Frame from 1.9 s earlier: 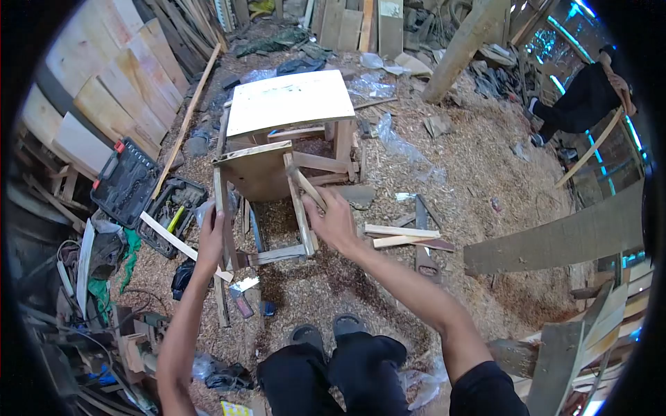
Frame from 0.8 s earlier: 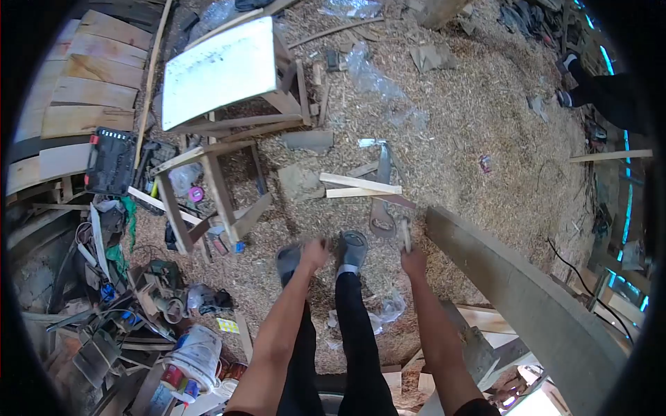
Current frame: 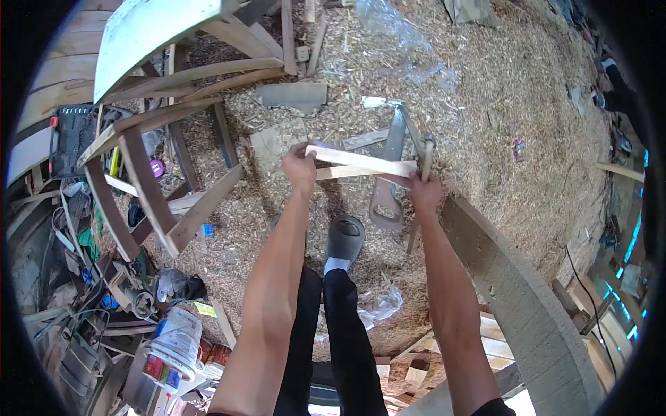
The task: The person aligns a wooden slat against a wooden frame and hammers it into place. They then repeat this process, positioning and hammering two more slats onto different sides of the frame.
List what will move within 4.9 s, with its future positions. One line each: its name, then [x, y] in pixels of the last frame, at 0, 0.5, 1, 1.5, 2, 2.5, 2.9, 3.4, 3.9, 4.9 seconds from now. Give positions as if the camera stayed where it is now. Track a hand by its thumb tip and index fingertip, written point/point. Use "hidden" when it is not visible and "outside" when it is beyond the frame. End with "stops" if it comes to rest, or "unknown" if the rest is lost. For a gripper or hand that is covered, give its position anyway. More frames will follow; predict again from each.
wooden-handled hammer: [426, 177] [413, 242] [255, 316] [197, 289] [195, 270] [198, 270] [190, 271] [194, 270] [199, 261] [198, 268]
pale wooden slat: [361, 161] [332, 247] [197, 289] [150, 254] [151, 243] stops
left hand: [310, 151]/[306, 143] [270, 262]/[268, 254] [155, 304]/[151, 296] [118, 274]/[114, 260] [121, 265]/[119, 256] stops
right hand: [412, 172]/[419, 173] [393, 238]/[398, 236] [228, 303]/[237, 292] [175, 277]/[187, 267] [172, 254]/[183, 243] [177, 258]/[188, 249] [168, 258]/[180, 248] [172, 256]/[184, 248] [178, 254]/[190, 244] [176, 260]/[187, 246]

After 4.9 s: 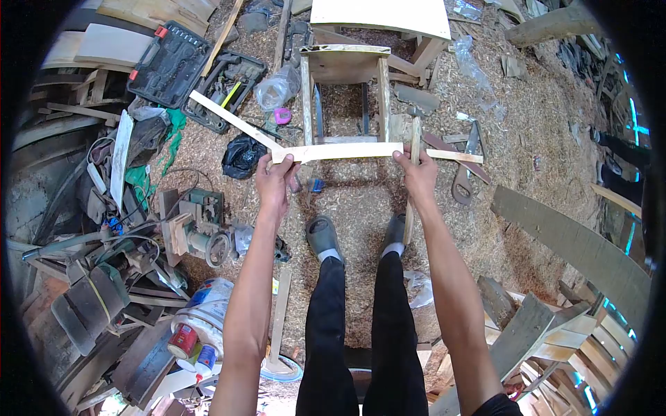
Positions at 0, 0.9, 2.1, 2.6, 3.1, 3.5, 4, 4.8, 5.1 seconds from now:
small wooden stool frame: [346, 94] [346, 94] [352, 120] [353, 127] [351, 109] [345, 94] stops
wooden-handled hammer: [414, 163] [412, 157] [413, 187] [412, 199] [414, 172] [414, 155] [414, 157] [411, 138] [410, 136]
pale wooden slat: [337, 151] [333, 151] [338, 187] [339, 198] [337, 171] [334, 153] [333, 153] [326, 134] [325, 128]
left hand: [288, 157]/[281, 154] [294, 156]/[286, 150] [304, 193]/[299, 184] [308, 205]/[305, 199] [304, 178]/[299, 172] [299, 158]/[293, 154] [299, 159]/[289, 153] [292, 140]/[287, 140] [290, 134]/[286, 134]
right hand: [396, 154]/[402, 150] [396, 154]/[401, 149] [398, 188]/[401, 182] [396, 199]/[400, 192] [398, 173]/[402, 169] [396, 156]/[401, 153] [397, 154]/[401, 151] [394, 136]/[398, 135] [392, 130]/[396, 130]

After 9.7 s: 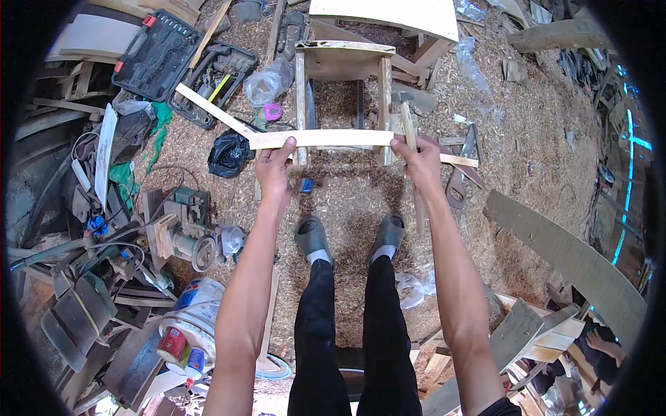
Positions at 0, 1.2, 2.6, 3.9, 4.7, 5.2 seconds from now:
wooden-handled hammer: [411, 146] [411, 146] [410, 167] [411, 173] stops
pale wooden slat: [322, 137] [322, 138] [322, 160] [325, 159] stops
left hand: [290, 141]/[285, 138] [290, 141]/[287, 138] [289, 168]/[287, 162] [295, 165]/[301, 167] [287, 165]/[294, 164] [290, 164]/[296, 167]
right hand: [394, 143]/[395, 143] [394, 139]/[395, 146] [393, 166]/[395, 164] stops

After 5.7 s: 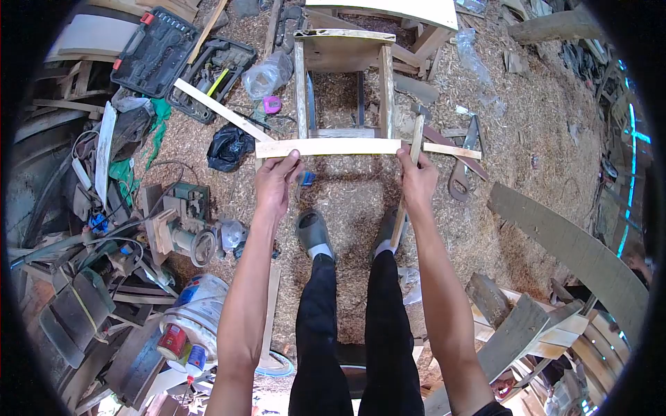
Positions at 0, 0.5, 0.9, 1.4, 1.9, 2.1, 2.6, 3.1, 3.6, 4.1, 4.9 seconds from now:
wooden-handled hammer: [413, 160] [414, 159] [413, 159] [413, 158] [413, 157] [412, 157] [416, 156] [407, 151] [403, 149] [398, 159] [411, 154]

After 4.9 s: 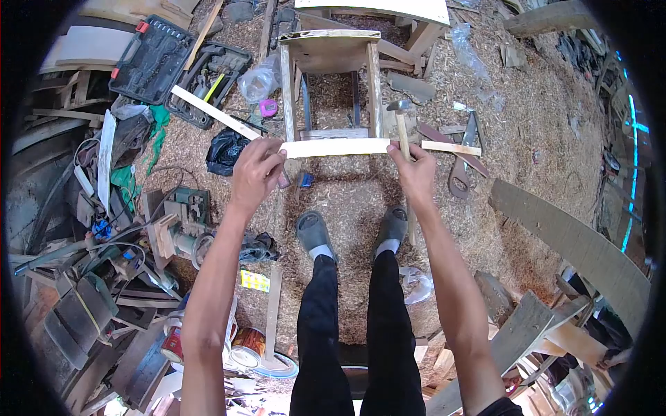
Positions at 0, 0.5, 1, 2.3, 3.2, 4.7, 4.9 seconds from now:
wooden-handled hammer: [405, 152] [404, 150] [404, 149] [263, 169] [230, 148] [219, 153] [200, 180]
pale wooden slat: [322, 148] [322, 149] [321, 148] [320, 126] stops
left hand: [283, 162]/[282, 156] [283, 164]/[283, 156] [283, 162]/[285, 150] [232, 183]/[230, 180] [230, 157]/[228, 155] [225, 162]/[219, 158] [212, 184]/[207, 179]
right hand: [390, 148]/[393, 144] [391, 148]/[395, 144] [390, 145]/[393, 145] [263, 179]/[267, 172] [233, 156]/[233, 148] [225, 161]/[228, 153] [209, 188]/[210, 180]

